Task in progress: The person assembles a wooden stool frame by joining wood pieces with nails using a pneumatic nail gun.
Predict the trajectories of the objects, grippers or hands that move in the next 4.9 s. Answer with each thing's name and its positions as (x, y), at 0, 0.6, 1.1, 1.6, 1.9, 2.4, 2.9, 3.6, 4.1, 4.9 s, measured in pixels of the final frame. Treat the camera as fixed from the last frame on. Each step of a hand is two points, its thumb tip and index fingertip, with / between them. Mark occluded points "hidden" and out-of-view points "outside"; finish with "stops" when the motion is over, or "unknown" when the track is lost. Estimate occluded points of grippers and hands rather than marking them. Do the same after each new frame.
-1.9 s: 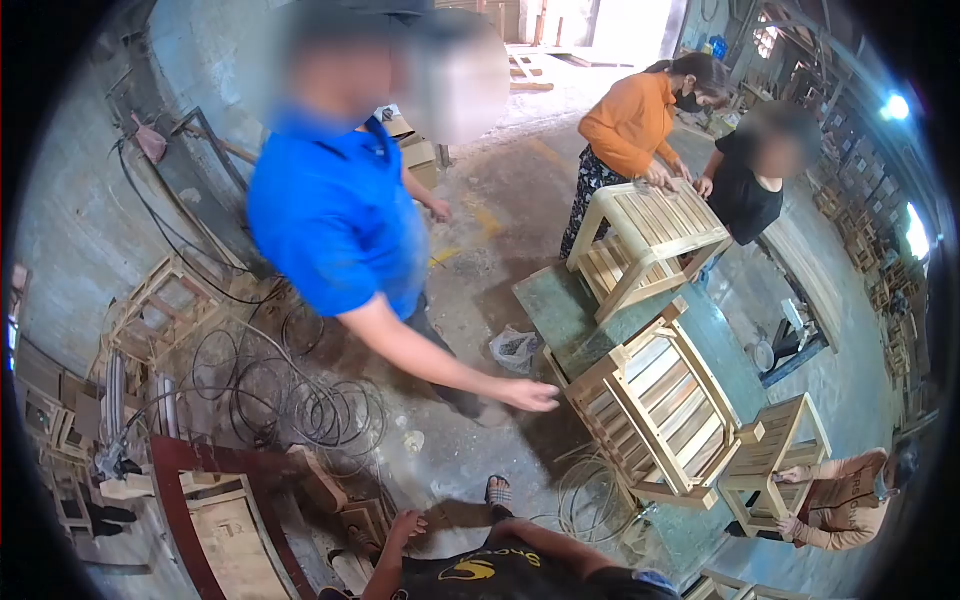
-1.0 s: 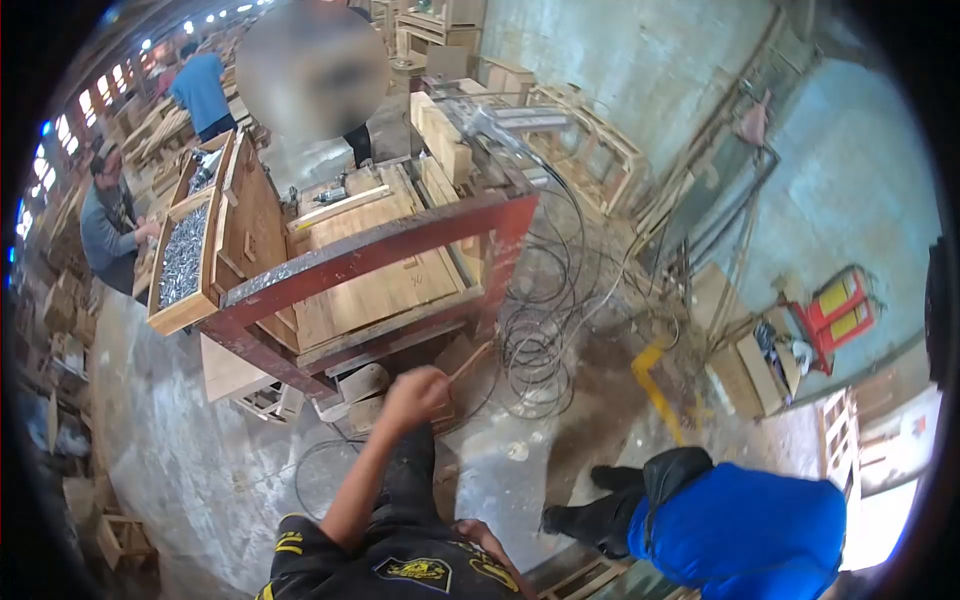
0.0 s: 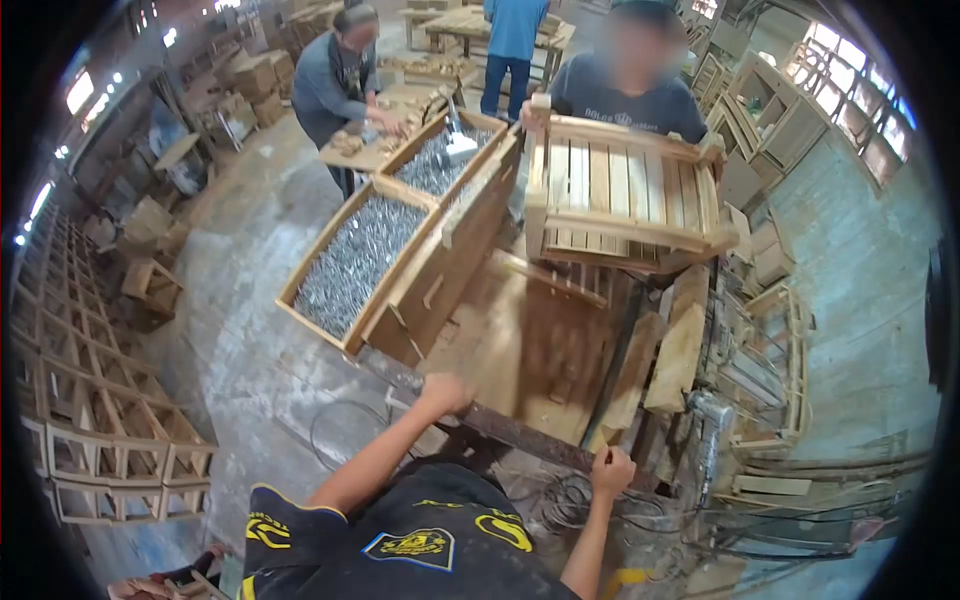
handful of metal screws: hidden hidden hidden (350, 239) (338, 231) (354, 244) (369, 244) (381, 259) (355, 247) (350, 256)
left hand: (475, 390)/(454, 395) (375, 233)/(371, 225) (385, 250)/(381, 242) (354, 226)/(351, 238) (329, 222)/(333, 231) (349, 224)/(347, 236) (361, 235)/(371, 225) (378, 246)/(386, 250) (355, 236)/(354, 247) (363, 253)/(356, 261)
right hand: (605, 447)/(607, 457) (606, 445)/(606, 453) (606, 447)/(606, 450) (608, 446)/(608, 450) (607, 449)/(608, 452) (601, 397)/(604, 396) (378, 260)/(384, 247) (534, 406)/(541, 407) (508, 414)/(513, 416) (512, 393)/(511, 402)

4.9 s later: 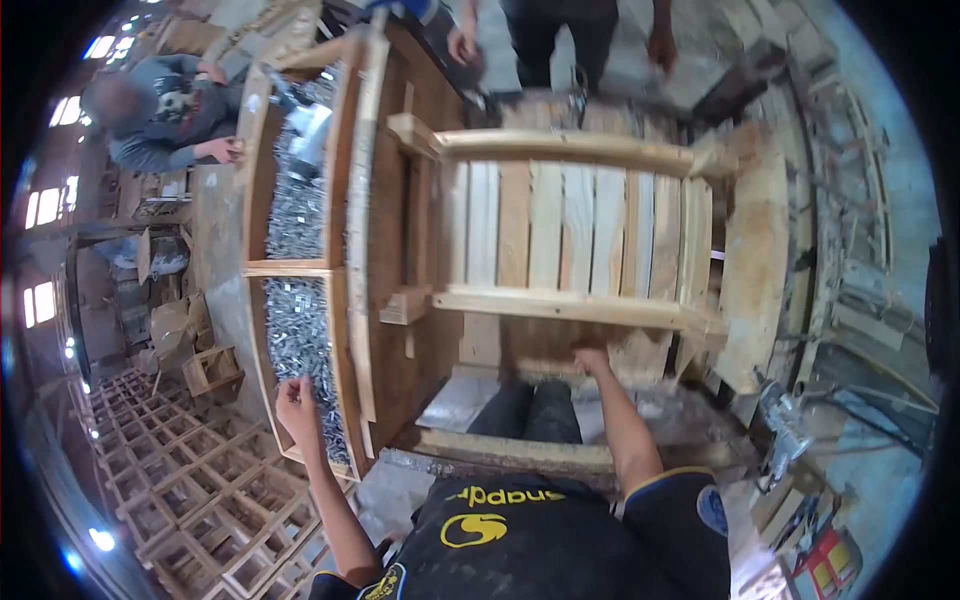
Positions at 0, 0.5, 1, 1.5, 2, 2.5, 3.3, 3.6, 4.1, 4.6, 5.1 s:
silver pneumatic screw gun: (780, 417) (780, 417) (780, 417) (764, 424) (742, 439) (730, 403) (707, 345) (706, 360) (638, 400) (618, 386) (608, 327)
handful of metal screws: (297, 393) (325, 445) (571, 419) (610, 406) (680, 374) (679, 362) (625, 394) (596, 373) (575, 360) (570, 349) (549, 354)
left hand: (304, 378)/(306, 386) (308, 425)/(316, 433) (566, 392)/(580, 409) (612, 394)/(618, 408) (687, 350)/(689, 373) (679, 328)/(689, 342) (619, 370)/(632, 383) (595, 353)/(609, 374) (568, 330)/(578, 357) (562, 317)/(575, 333) (539, 332)/(560, 358)
right hand: (573, 344)/(576, 353) (481, 395)/(480, 403) (570, 494)/(584, 474) (736, 468)/(747, 444) (726, 478)/(736, 453) (726, 444)/(734, 405) (703, 376)/(715, 361) (697, 407)/(702, 393) (640, 451)/(631, 421) (617, 432)/(614, 397) (603, 370)/(610, 346)

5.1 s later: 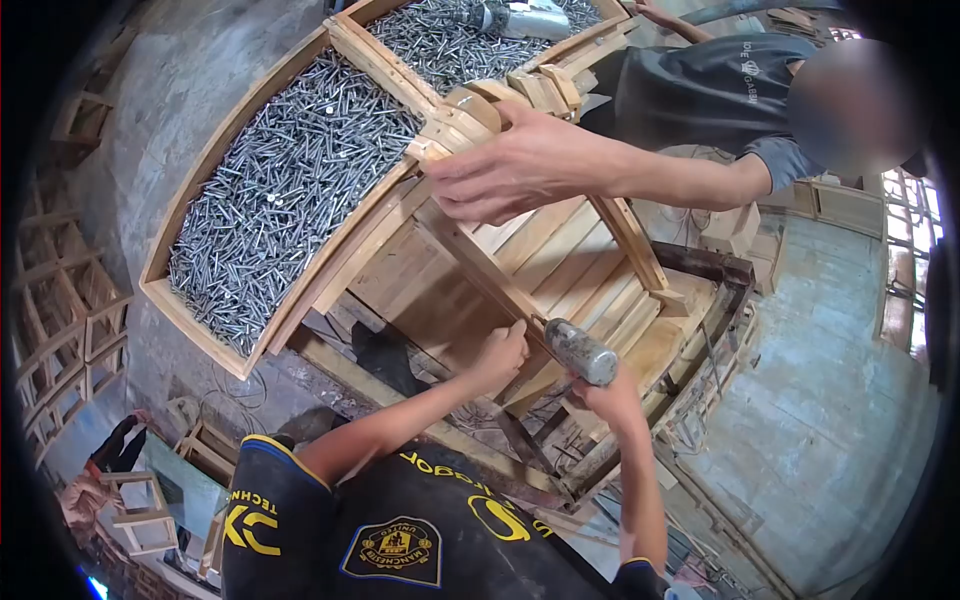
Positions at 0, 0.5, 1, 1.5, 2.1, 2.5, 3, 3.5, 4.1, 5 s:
silver pneumatic screw gun: (581, 352) (577, 365) (541, 324) (518, 267) (490, 242) (602, 282) (632, 277) (651, 199) (650, 150) (635, 138)
handful of metal screws: (519, 343) (484, 327) (483, 278) (467, 254) (451, 326) (513, 259) (568, 229) (590, 167) (583, 152) (588, 155)
left hand: (523, 323)/(525, 352) (489, 308)/(495, 329) (482, 251)/(495, 266) (457, 231)/(476, 236) (447, 303)/(461, 317) (503, 236)/(519, 248) (568, 205)/(576, 220) (583, 145)/(593, 159) (575, 117)/(586, 129) (568, 119)/(585, 123)
right hand: (575, 382)/(580, 367) (569, 405)/(570, 384) (546, 361)/(544, 331) (527, 307)/(531, 289) (506, 276)/(512, 267) (604, 329)/(590, 303) (626, 319)/(620, 290) (645, 240)/(637, 209) (655, 188)/(642, 160) (641, 174)/(633, 156)

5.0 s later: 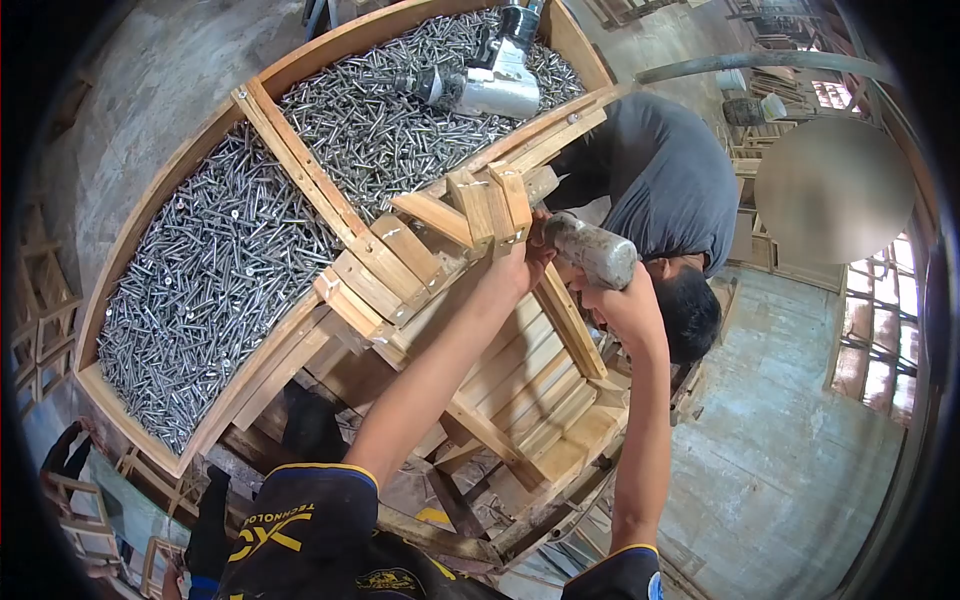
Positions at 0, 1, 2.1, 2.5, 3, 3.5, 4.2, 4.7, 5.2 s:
silver pneumatic screw gun: (591, 250) (577, 219) (577, 222) (625, 377) (638, 360) (621, 328) (640, 433) (653, 424) (654, 404)
handful of metal screws: (537, 249) (476, 391) (499, 321) (561, 332) (579, 330) (541, 380) (586, 388) (611, 394) (599, 393)
left hand: (520, 205)/(539, 211) (484, 377)/(482, 397) (505, 303)/(508, 316) (562, 303)/(567, 320) (575, 311)/(587, 316) (539, 371)/(548, 371) (598, 356)/(588, 374) (611, 372)/(618, 382) (603, 374)/(611, 383)
right hand: (590, 295)/(585, 271) (583, 270)/(583, 267) (577, 271)/(577, 263) (615, 421)/(613, 394) (626, 399)/(627, 372) (618, 370)/(613, 354) (618, 468)/(627, 435) (633, 453)/(637, 434) (639, 436)/(642, 420)

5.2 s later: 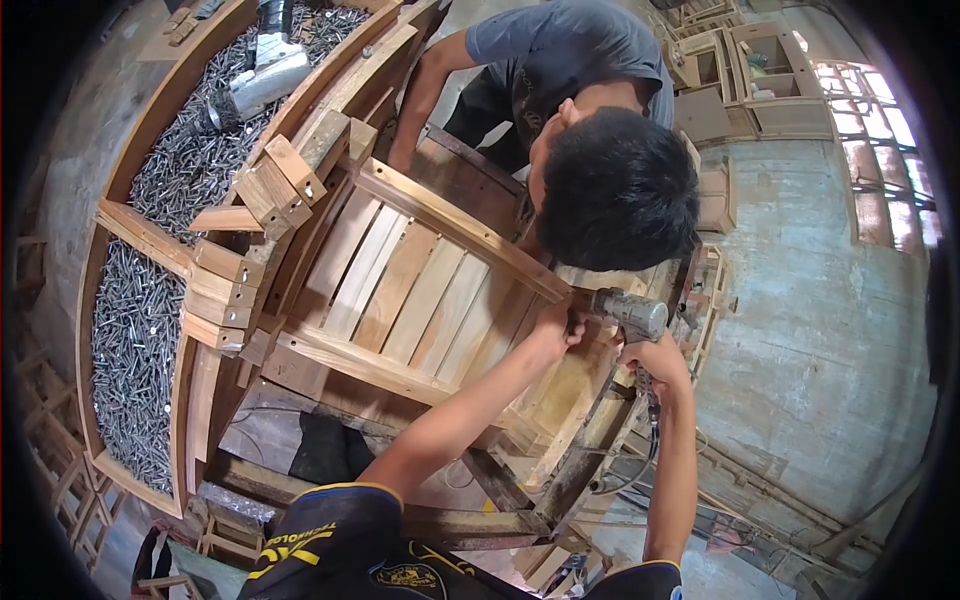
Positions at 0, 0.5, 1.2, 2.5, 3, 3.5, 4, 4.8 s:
silver pneumatic screw gun: (630, 313) (613, 302) (619, 310) stops
small wooden corner block: (295, 169) (295, 169) (290, 165) (385, 353) (451, 376) (556, 342) (557, 306) (559, 314)
small wooden corner block: (278, 186) (278, 186) (277, 180) (391, 343) (432, 362) (425, 345) (413, 364) (394, 369)
small wooden corner block: (259, 201) (259, 201) (252, 198) (382, 373) (428, 370) (428, 354) (418, 373) (399, 382)
small wooden corner block: (226, 220) (226, 220) (232, 220) (319, 346) (412, 357) (406, 339) (393, 361) (375, 365)
left hand: (571, 296)/(584, 303) (343, 406)/(360, 413) (176, 278)/(169, 225) (319, 411)/(320, 381) (437, 387)/(440, 383) (451, 373)/(448, 368) (439, 390)/(433, 385) (416, 391)/(418, 388)
right hand: (626, 357)/(625, 337) (606, 345)/(609, 335) (276, 222)/(321, 171) (360, 381)/(385, 335) (446, 399)/(464, 378) (553, 330)/(548, 333) (561, 298)/(550, 299) (521, 302)/(509, 302)

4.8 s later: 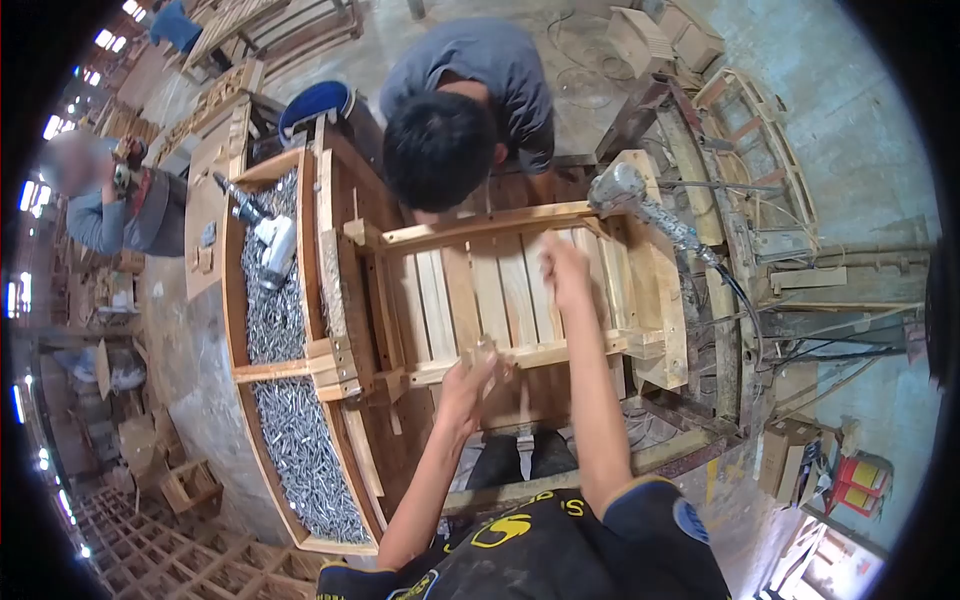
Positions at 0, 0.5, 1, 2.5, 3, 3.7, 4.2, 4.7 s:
small wooden corner block: (485, 352) (560, 293) (607, 320) hidden hidden hidden hidden hidden
small wooden corner block: (478, 355) (500, 338) (460, 360) (393, 261) (390, 258) (381, 260) stops
small wooden corner block: (473, 358) (502, 342) (465, 364) (412, 412) (411, 414) (425, 377) (409, 356) (401, 355)
left hand: (492, 354)/(498, 352) (514, 337)/(518, 341) (481, 356)/(483, 358) (426, 397)/(429, 402) (421, 397)/(426, 399) (422, 377)/(424, 364) (424, 421)/(432, 411) (273, 330)/(263, 323)
right hand: (548, 242)/(542, 249) (569, 305)/(567, 290) (613, 336)/(608, 337) (389, 262)/(401, 274) (392, 256)/(399, 263) (405, 317)/(414, 318) (412, 354)/(416, 347) (400, 359)/(411, 350)

